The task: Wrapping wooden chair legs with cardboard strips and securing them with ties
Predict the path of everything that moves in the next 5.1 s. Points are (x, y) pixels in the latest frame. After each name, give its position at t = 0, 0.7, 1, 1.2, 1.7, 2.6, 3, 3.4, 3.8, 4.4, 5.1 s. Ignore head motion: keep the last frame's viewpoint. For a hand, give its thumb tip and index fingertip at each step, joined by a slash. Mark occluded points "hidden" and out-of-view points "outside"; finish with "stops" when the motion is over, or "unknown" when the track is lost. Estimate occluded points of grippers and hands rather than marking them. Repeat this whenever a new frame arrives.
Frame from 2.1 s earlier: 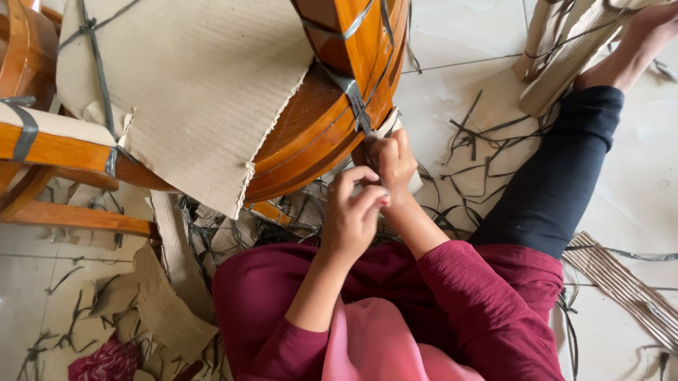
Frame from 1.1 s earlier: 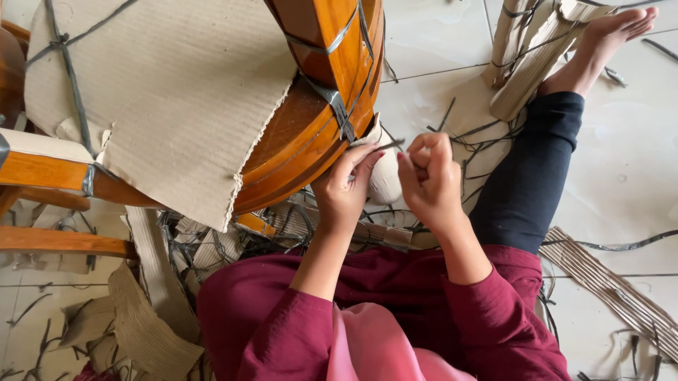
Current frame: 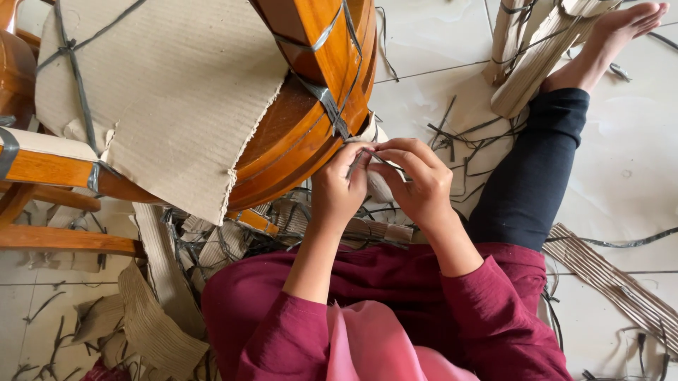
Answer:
grey plastic tie: (367, 148) (363, 149) (356, 153) (356, 152) (360, 162) (362, 150) (360, 150) (362, 148) (365, 143) (374, 147) (362, 150)
left hand: (369, 148)/(376, 144) (366, 145)/(368, 140) (356, 148)/(355, 143) (355, 154)/(352, 146) (360, 169)/(362, 156) (323, 166)/(320, 163) (330, 174)/(328, 168) (355, 162)/(349, 154) (362, 152)/(359, 150) (362, 152)/(373, 140) (353, 149)/(364, 140)
right hand: (367, 164)/(377, 155) (382, 156)/(370, 161) (382, 157)/(368, 161) (380, 152)/(366, 156) (364, 168)/(361, 171) (388, 135)/(390, 143) (379, 128)/(385, 135) (380, 129)/(385, 136) (383, 132)/(390, 139) (369, 165)/(372, 166) (375, 149)/(369, 156)

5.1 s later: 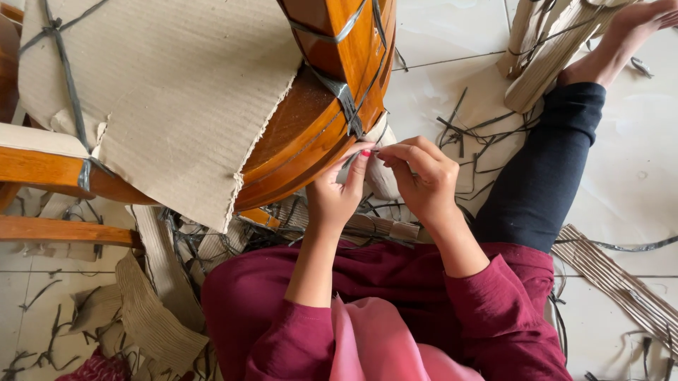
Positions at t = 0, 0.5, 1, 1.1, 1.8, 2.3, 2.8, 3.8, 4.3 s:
bunch of grey plastic ties: hidden hidden hidden hidden hidden hidden (390, 214) (358, 227) (362, 230)
corrugated cardboard strip: (366, 225) (366, 225) (366, 225) (366, 225) (366, 225) (366, 225) (366, 225) (324, 231) (324, 225)
left hand: (363, 147)/(375, 139) (356, 151)/(362, 143) (366, 176)/(358, 140) (371, 179)/(363, 142) (368, 158)/(364, 150) (345, 155)/(323, 138) (363, 234)/(358, 217) (350, 264)/(349, 255) (341, 248)/(351, 252)
right hand: (386, 147)/(380, 155) (380, 153)/(376, 157) (385, 161)/(381, 157) (378, 161)/(381, 154) (376, 154)/(374, 154) (389, 142)/(393, 149) (411, 212)/(414, 199) (371, 239)/(373, 230) (387, 214)/(383, 207)

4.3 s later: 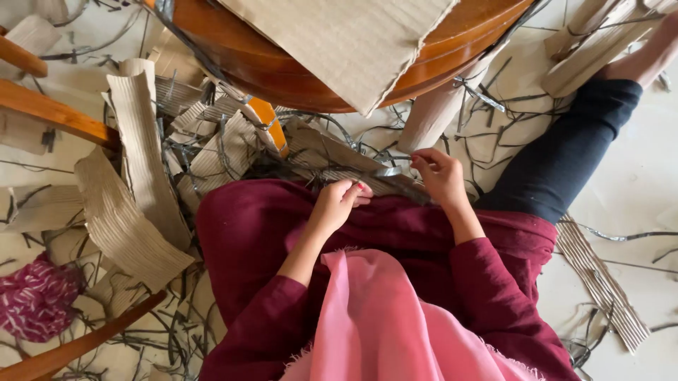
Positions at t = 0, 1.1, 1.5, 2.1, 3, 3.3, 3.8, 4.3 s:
grey plastic tie: hidden hidden hidden hidden (423, 155) (490, 141) (527, 119) (536, 112)
bunch of grey plastic ties: (388, 170) (406, 173) (369, 162) (323, 138) (408, 159) (412, 155) (424, 155) (434, 157)
left hand: (363, 184)/(369, 190) (348, 212)/(357, 198) (380, 170)/(372, 151) (334, 146)/(341, 143) (387, 154)/(396, 157) (392, 164)/(393, 155) (391, 179)/(390, 162) (387, 173)/(391, 159)
right hand: (413, 160)/(410, 152) (414, 158)/(406, 154) (386, 177)/(382, 181) (401, 203)/(397, 201) (438, 143)/(433, 139) (497, 132)/(494, 126) (537, 121)/(534, 112) (548, 121)/(541, 111)

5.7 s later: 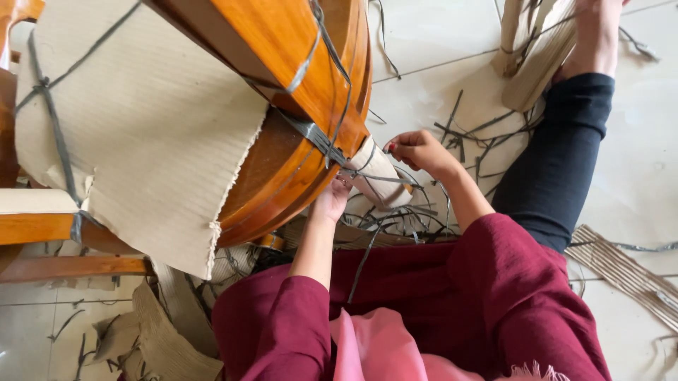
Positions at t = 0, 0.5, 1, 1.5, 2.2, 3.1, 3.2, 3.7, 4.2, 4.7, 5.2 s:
grey plastic tie: (386, 151) (395, 150) (370, 186) (359, 198) (404, 182) (392, 193) (391, 193) (387, 194) (379, 193) (388, 197) (376, 197)
left hand: (332, 161)/(331, 156) (329, 165)/(347, 163) (364, 178)/(373, 175) (351, 198)/(353, 208) (385, 196)/(399, 187) (399, 193)/(405, 177) (397, 193)/(403, 179) (387, 189)/(385, 184) (374, 188)/(370, 182) (386, 198)/(388, 193) (345, 201)/(342, 191)
right hand: (392, 145)/(388, 151) (390, 150)/(384, 153) (395, 150)/(391, 154) (403, 155)/(398, 153) (418, 183)/(418, 175) (389, 205)/(386, 208) (395, 198)/(389, 201) (395, 191)/(390, 195) (393, 196)/(385, 198) (393, 198)/(391, 201) (392, 195)/(394, 198)

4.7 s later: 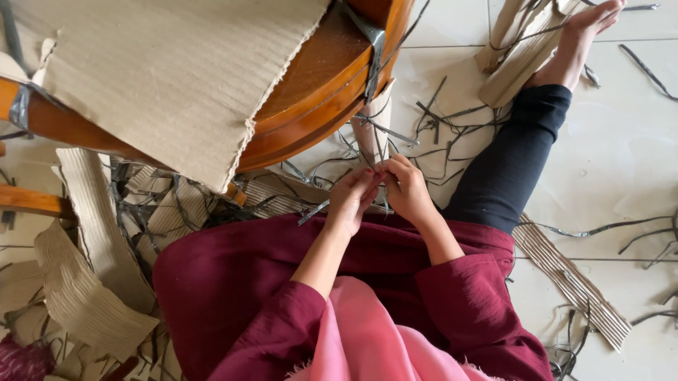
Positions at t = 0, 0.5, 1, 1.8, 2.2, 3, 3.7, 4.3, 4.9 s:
grey plastic tie: (375, 169) (364, 167) (365, 156) (378, 152) stops
left hand: (373, 170)/(373, 166) (329, 167)/(326, 157) (315, 148)/(309, 152) (372, 159)/(368, 156) (372, 156)/(369, 157) (386, 157)/(379, 154) (384, 159)/(380, 154) (379, 159)/(376, 154) (379, 156)/(376, 154)
right hand: (381, 170)/(380, 172) (385, 167)/(387, 170) (384, 163)/(390, 167) (384, 152)/(388, 157) (386, 152)/(390, 159) (373, 181)/(376, 191) (382, 158)/(378, 151) (376, 157)/(383, 152) (383, 156)/(384, 152)

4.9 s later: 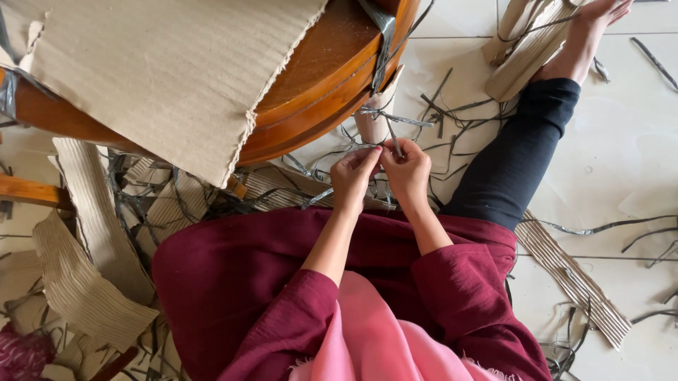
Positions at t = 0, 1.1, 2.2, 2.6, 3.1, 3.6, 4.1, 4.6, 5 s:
bunch of grey plastic ties: (377, 182) (377, 182) (377, 182) (377, 182) (377, 182) (363, 185) (361, 193) (382, 200) (394, 208)
left hand: (381, 150)/(378, 148) (386, 149)/(379, 152) (372, 164)/(375, 163) (371, 166)/(373, 165) (367, 177)/(371, 172) (352, 203)/(356, 194) (358, 199)/(361, 197) (345, 189)/(345, 203) (390, 206)/(389, 196)
right hand: (386, 150)/(387, 146) (387, 148)/(388, 147) (389, 151)/(387, 163) (385, 152)/(385, 158) (385, 149)/(387, 156) (371, 192)/(377, 200) (366, 186)/(374, 188) (370, 213)/(385, 213) (378, 238)/(390, 230)

